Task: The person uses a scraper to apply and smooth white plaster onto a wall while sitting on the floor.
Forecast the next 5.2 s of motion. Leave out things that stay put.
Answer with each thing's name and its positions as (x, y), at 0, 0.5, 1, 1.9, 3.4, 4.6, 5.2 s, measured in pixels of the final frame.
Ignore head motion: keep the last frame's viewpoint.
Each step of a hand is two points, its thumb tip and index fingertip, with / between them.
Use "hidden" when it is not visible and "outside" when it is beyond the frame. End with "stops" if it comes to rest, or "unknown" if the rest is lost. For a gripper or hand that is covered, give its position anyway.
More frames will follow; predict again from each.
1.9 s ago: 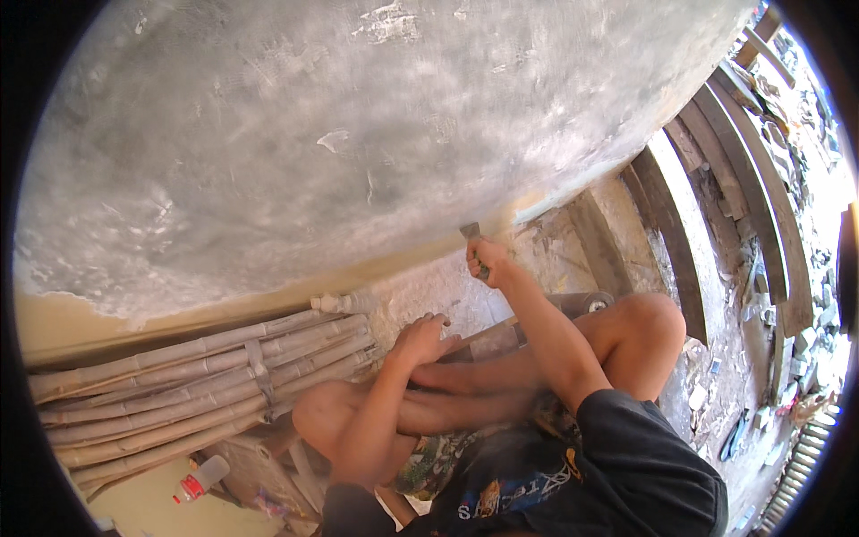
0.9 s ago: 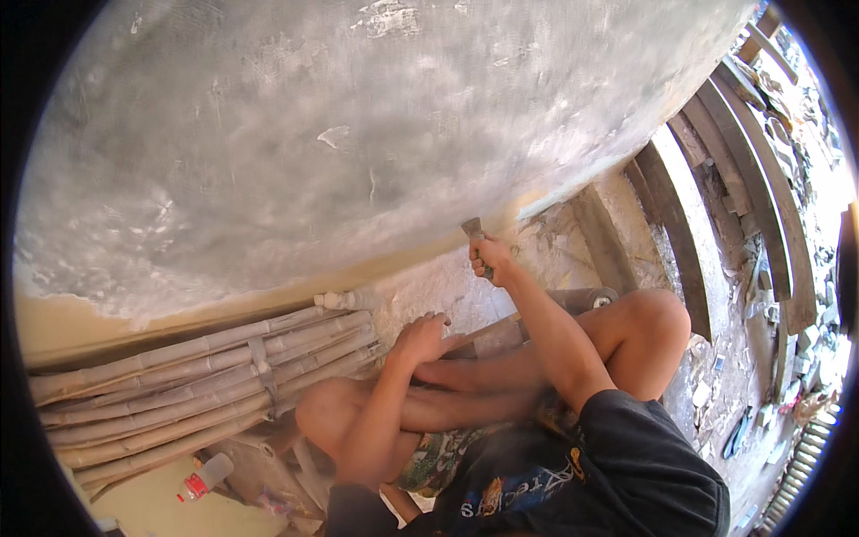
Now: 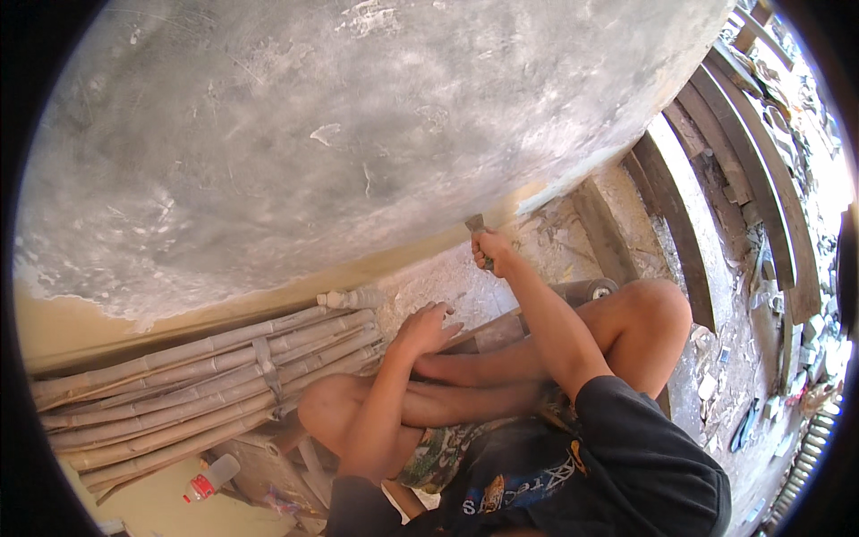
metal scraper with green handle: (479, 235) (478, 236) (474, 237) (471, 239) (461, 264) (462, 246) (464, 245)
right hand: (473, 243)/(476, 236) (471, 243)/(475, 237) (468, 244)/(472, 239) (466, 246)/(470, 242) (459, 272)/(461, 274) (458, 253)/(460, 242) (458, 254)/(460, 238)

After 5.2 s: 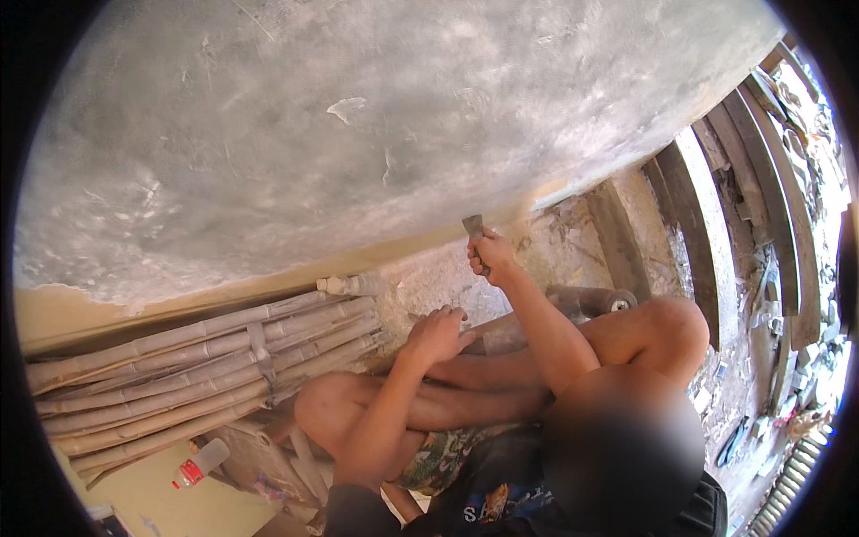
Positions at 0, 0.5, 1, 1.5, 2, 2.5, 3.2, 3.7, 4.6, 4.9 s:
metal scraper with green handle: (476, 238) (481, 236) (477, 235) (480, 236) (483, 233) (486, 233) (452, 267) (453, 249) stops
left hand: (473, 333)/(459, 318) (473, 335)/(459, 319) (473, 333)/(459, 319) (475, 335)/(462, 320) (475, 336)/(461, 321) (475, 334)/(462, 319) (456, 297)/(437, 291) (454, 245)/(462, 260) (449, 247)/(455, 257) (447, 248)/(453, 258)
right hand: (469, 247)/(472, 229) (472, 244)/(474, 235) (471, 244)/(472, 228) (472, 241)/(475, 235) (475, 243)/(475, 228) (477, 239)/(478, 234) (451, 272)/(449, 273) (453, 248)/(452, 254) (453, 246)/(453, 246) (452, 245)/(447, 241)

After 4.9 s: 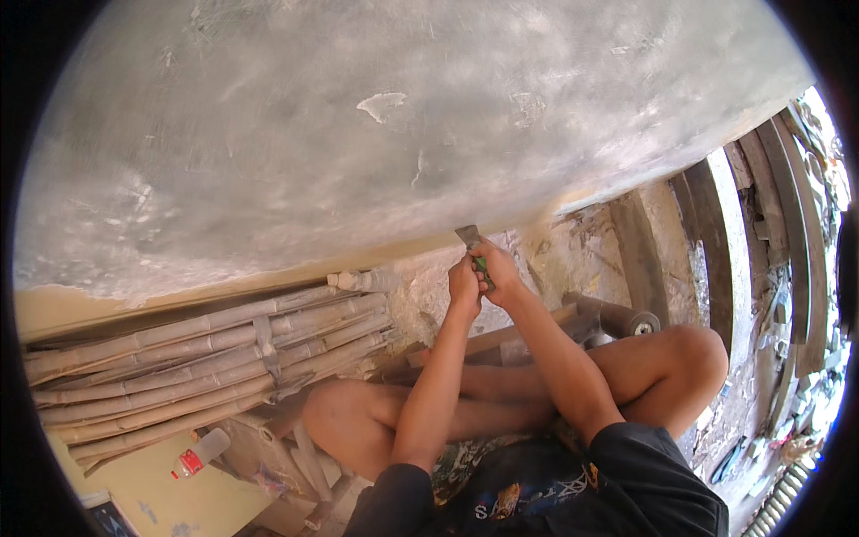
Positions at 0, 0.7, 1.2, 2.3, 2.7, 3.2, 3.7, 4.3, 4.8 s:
metal scraper with green handle: (475, 250) (476, 248) (481, 248) (484, 245) stops
left hand: (469, 248)/(475, 260) (468, 249)/(480, 259) (473, 247)/(485, 257) (478, 246)/(492, 253) stops
right hand: (475, 247)/(471, 242) (475, 248)/(470, 237) (480, 247)/(475, 239) (483, 247)/(477, 237) (489, 245)/(483, 230) (493, 244)/(486, 239) stops

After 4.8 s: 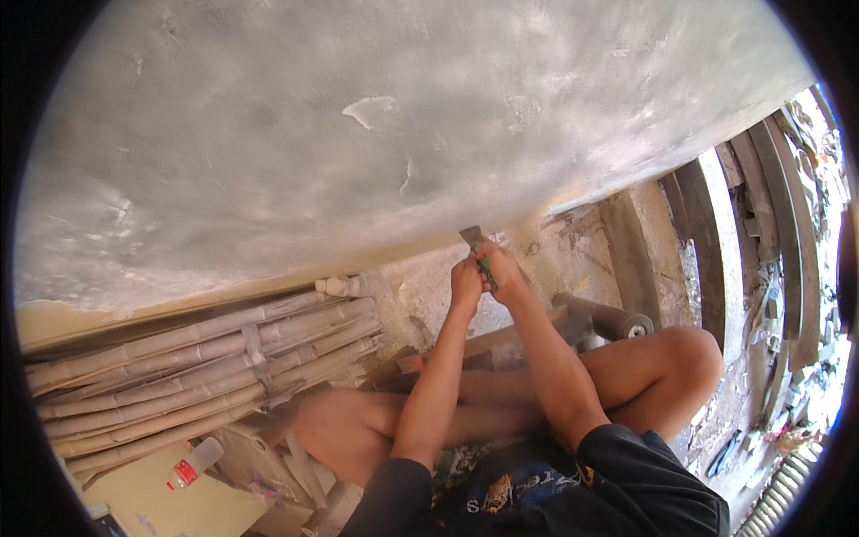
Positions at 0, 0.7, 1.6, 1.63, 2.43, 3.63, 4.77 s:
metal scraper with green handle: (478, 250) (479, 252) (470, 254) (471, 254) (471, 252) (453, 254) (460, 288)
left hand: (470, 250)/(486, 261) (473, 253)/(487, 262) (468, 249)/(471, 262) (468, 249)/(472, 261) (459, 252)/(470, 268) (449, 248)/(458, 261) (480, 317)/(476, 316)
right hand: (482, 250)/(475, 246) (483, 253)/(474, 242) (471, 250)/(471, 257) (471, 251)/(472, 257) (468, 252)/(466, 256) (456, 253)/(454, 257) (472, 294)/(473, 284)

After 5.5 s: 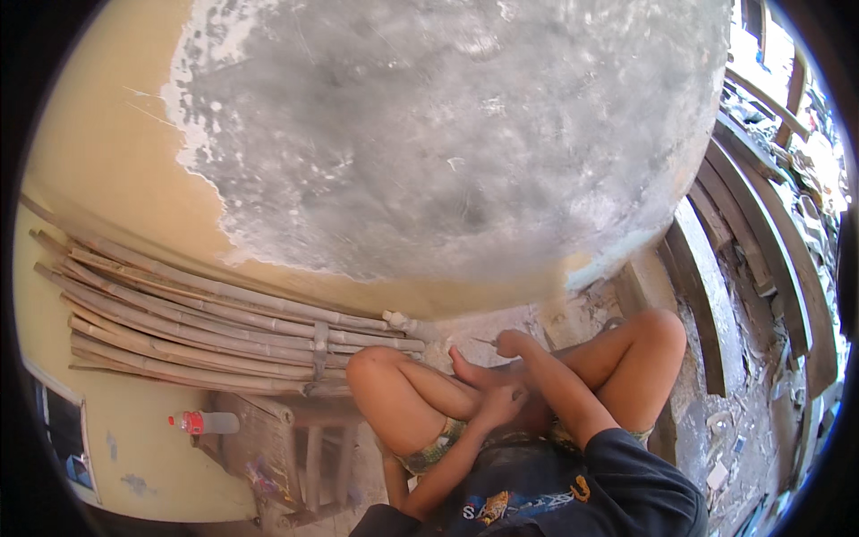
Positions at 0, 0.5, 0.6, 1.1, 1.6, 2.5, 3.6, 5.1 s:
metal scraper with green handle: (494, 344) (483, 350) (484, 349) (473, 346) (468, 332) (474, 336) (468, 340) (487, 333)
right hand: (496, 347)/(503, 346) (493, 357)/(494, 356) (492, 357)/(491, 355) (484, 355)/(482, 352) (478, 338)/(473, 333) (486, 338)/(484, 335) (481, 348)/(479, 345) (495, 331)/(500, 334)

